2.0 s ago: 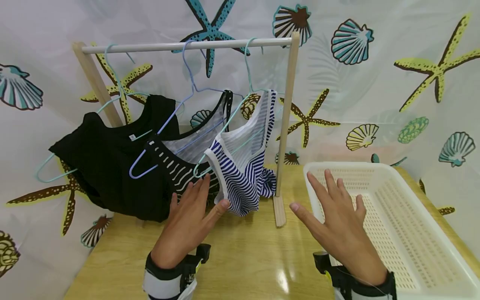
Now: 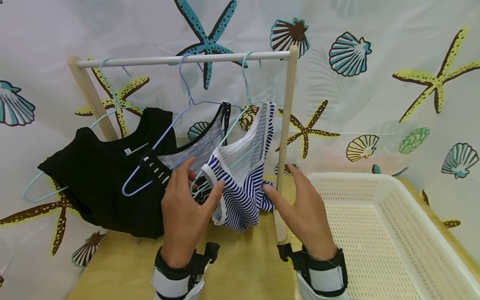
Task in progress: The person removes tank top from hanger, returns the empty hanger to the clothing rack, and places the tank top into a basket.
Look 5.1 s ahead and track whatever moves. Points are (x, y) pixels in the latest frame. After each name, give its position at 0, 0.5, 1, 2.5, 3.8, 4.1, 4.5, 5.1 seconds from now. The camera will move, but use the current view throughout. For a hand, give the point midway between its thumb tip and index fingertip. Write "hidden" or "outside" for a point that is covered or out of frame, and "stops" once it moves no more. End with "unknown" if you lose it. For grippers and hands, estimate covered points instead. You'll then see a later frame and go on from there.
blue and white striped tank top: (241, 178) (241, 178) (244, 177) (231, 173) (230, 177) (225, 173) stops
mint green hanger: (239, 136) (239, 136) (242, 134) (228, 131) (230, 132) (226, 129) stops
left hand: (211, 169) (210, 160) (214, 165) (191, 163) (191, 167) (186, 165) (187, 163) (177, 168)
right hand: (278, 173) (276, 160) (275, 162) (270, 163) stops

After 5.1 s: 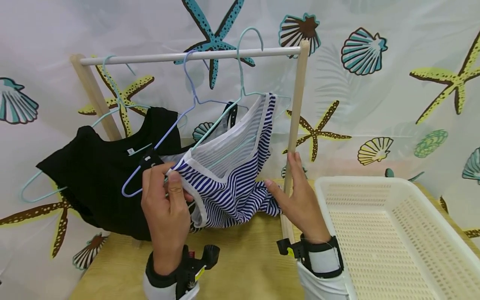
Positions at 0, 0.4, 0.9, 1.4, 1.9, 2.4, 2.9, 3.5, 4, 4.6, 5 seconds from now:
blue and white striped tank top: (229, 176) (211, 185) (200, 219) (208, 248) (223, 283) (247, 293) (248, 293) (244, 291) (238, 286) (236, 286) (234, 272)
mint green hanger: (234, 127) (215, 134) (217, 167) (237, 195) (272, 232) (287, 240) (275, 239) (269, 241) (254, 229) (251, 231) (240, 215)
left hand: (181, 170) (146, 188) (85, 224) (77, 243) (107, 254) (153, 244) (174, 249) (182, 266) (164, 254) (155, 251) (146, 247)
right hand: (277, 166) (287, 171) (307, 191) (341, 208) (358, 230) (361, 240) (347, 234) (336, 234) (335, 225) (349, 223) (352, 225)

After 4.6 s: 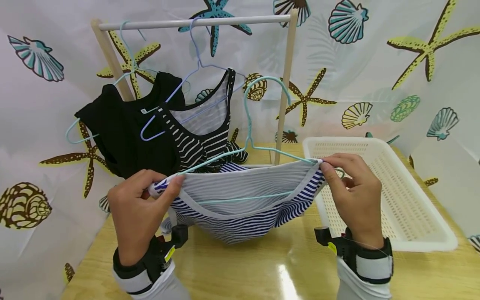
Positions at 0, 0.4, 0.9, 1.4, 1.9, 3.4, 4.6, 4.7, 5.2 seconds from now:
mint green hanger: (247, 166) (239, 156) (236, 162) (233, 166) (232, 168) (226, 157) (238, 141) (237, 140) (241, 138)
left hand: (177, 179) (170, 176) (164, 178) (162, 174) (156, 173) (153, 180) (173, 170) (175, 170) (179, 168)
right hand: (321, 161) (323, 163) (324, 164) (337, 163) (338, 162) (335, 165) (309, 169) stops

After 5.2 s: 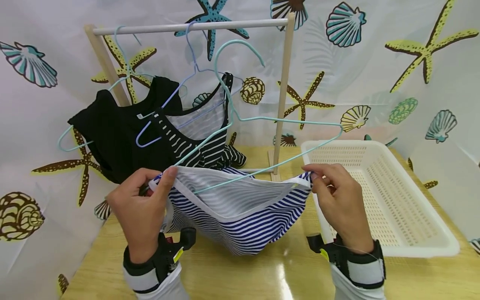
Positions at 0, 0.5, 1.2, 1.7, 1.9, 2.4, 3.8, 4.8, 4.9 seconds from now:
blue and white striped tank top: (236, 210) (231, 212) (231, 214) (228, 218) (225, 218) (224, 219) (232, 220) stops
mint green hanger: (238, 142) (245, 146) (248, 148) (246, 149) (245, 150) (244, 151) (273, 173) (279, 166) (279, 166)
left hand: (174, 174) (177, 173) (179, 173) (175, 172) (173, 173) (175, 174) (194, 169) (198, 173) (196, 173)
right hand: (307, 171) (295, 176) (281, 181) (278, 182) (283, 180) (319, 166) (320, 166) (329, 162) (329, 162)

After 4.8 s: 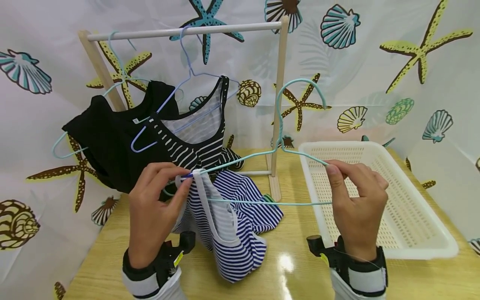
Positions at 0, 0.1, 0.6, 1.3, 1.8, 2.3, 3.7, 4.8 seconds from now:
mint green hanger: (275, 168) (275, 168) (279, 168) (280, 168) (284, 168) (290, 167) (308, 163) (313, 159)
left hand: (193, 176) (191, 176) (189, 175) (185, 176) (182, 176) (182, 174) (178, 176) (219, 171)
right hand: (325, 164) (325, 163) (329, 164) (330, 163) (333, 164) (337, 164) (353, 161) (357, 161)

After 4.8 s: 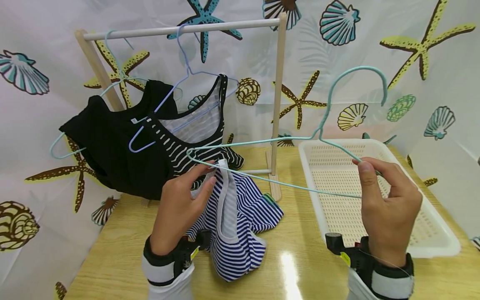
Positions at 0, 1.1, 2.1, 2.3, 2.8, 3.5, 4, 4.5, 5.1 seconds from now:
mint green hanger: (312, 158) (314, 159) (293, 166) (290, 166) (286, 168) (284, 169) (283, 168) (284, 168) (267, 158)
left hand: (217, 170) (227, 179) (205, 172) (206, 174) (210, 177) (206, 177) (204, 178) (205, 177) (188, 174)
right hand: (356, 160) (358, 159) (339, 164) (340, 165) (335, 165) (333, 165) (331, 165) (333, 165) (346, 157)

